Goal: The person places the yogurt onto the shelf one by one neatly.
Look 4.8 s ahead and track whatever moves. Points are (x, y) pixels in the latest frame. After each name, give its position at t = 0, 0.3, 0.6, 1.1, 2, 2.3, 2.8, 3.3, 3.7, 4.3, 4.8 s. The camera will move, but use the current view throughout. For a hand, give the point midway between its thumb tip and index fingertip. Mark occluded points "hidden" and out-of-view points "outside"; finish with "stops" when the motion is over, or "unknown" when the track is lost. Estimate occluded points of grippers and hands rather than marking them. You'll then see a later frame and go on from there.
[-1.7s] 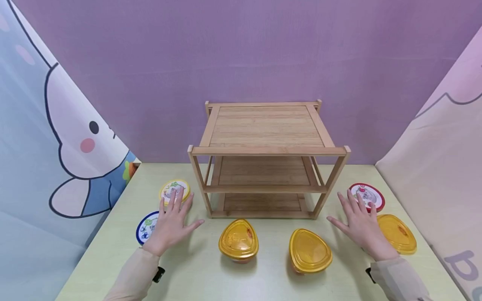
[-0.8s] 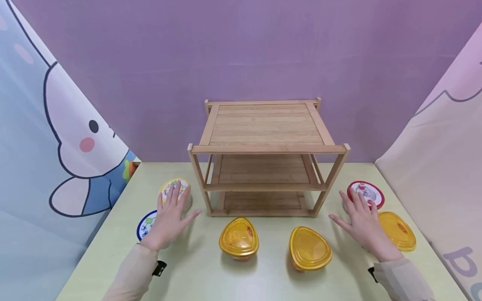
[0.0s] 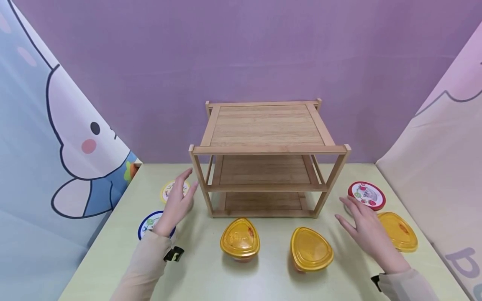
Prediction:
peach yogurt cup with orange lid: (311, 251) (311, 251) (311, 251) (311, 251) (311, 251) (311, 250) (310, 246) (309, 241) stops
right hand: (338, 209) (336, 214) (334, 217) (325, 228) (306, 253) (305, 257) (304, 251) (303, 245) (303, 243) (305, 233) (300, 237)

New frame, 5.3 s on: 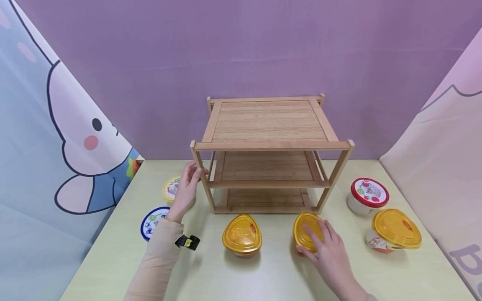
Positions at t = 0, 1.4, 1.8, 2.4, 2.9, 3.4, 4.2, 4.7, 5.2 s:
right hand: (298, 238) (313, 235) (306, 229) (304, 229) (307, 231) (310, 232) (315, 233) stops

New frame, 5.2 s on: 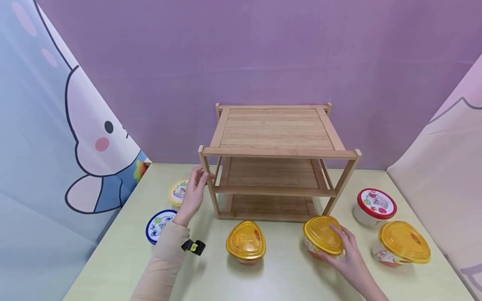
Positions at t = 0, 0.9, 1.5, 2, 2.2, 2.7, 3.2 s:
peach yogurt cup with orange lid: (324, 237) (320, 234) (316, 217) (309, 200) (305, 193) (294, 177) (275, 155)
right hand: (323, 240) (321, 237) (318, 220) (312, 200) (308, 192) (298, 175) (281, 150)

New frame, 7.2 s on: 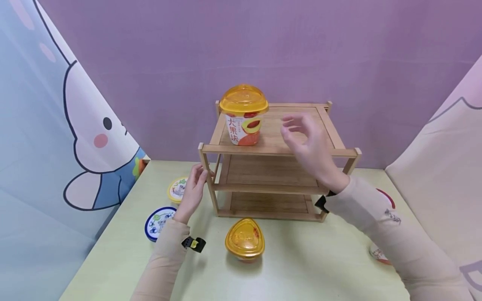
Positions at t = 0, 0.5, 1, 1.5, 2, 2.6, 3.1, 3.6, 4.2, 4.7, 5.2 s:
right hand: (281, 125) (266, 177) (255, 210) (253, 228) (249, 240) (244, 246) (246, 243) stops

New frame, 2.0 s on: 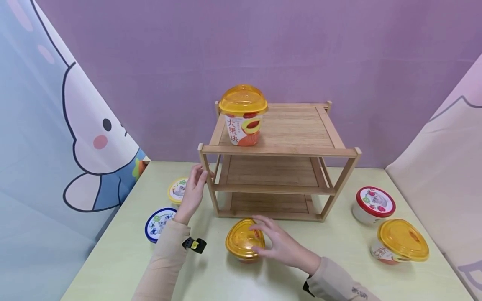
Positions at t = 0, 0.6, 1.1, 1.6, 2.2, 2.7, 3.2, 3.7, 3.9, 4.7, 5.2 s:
peach yogurt cup with orange lid: (246, 240) (245, 240) (247, 239) (247, 237) (247, 237) (247, 237) (247, 237) (249, 232) (252, 228) (272, 206) (283, 188)
right hand: (249, 240) (244, 247) (246, 244) (246, 241) (248, 240) (246, 240) (247, 241) (249, 237) (252, 233) (273, 208) (286, 189)

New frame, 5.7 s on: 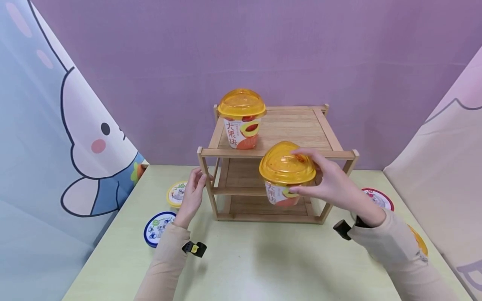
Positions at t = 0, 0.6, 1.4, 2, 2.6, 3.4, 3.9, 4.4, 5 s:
peach yogurt cup with orange lid: (287, 173) (299, 150) (311, 120) (313, 116) (314, 117) stops
right hand: (290, 173) (305, 144) (316, 109) (318, 106) (319, 106) (321, 107) (323, 106) (333, 101) (349, 115)

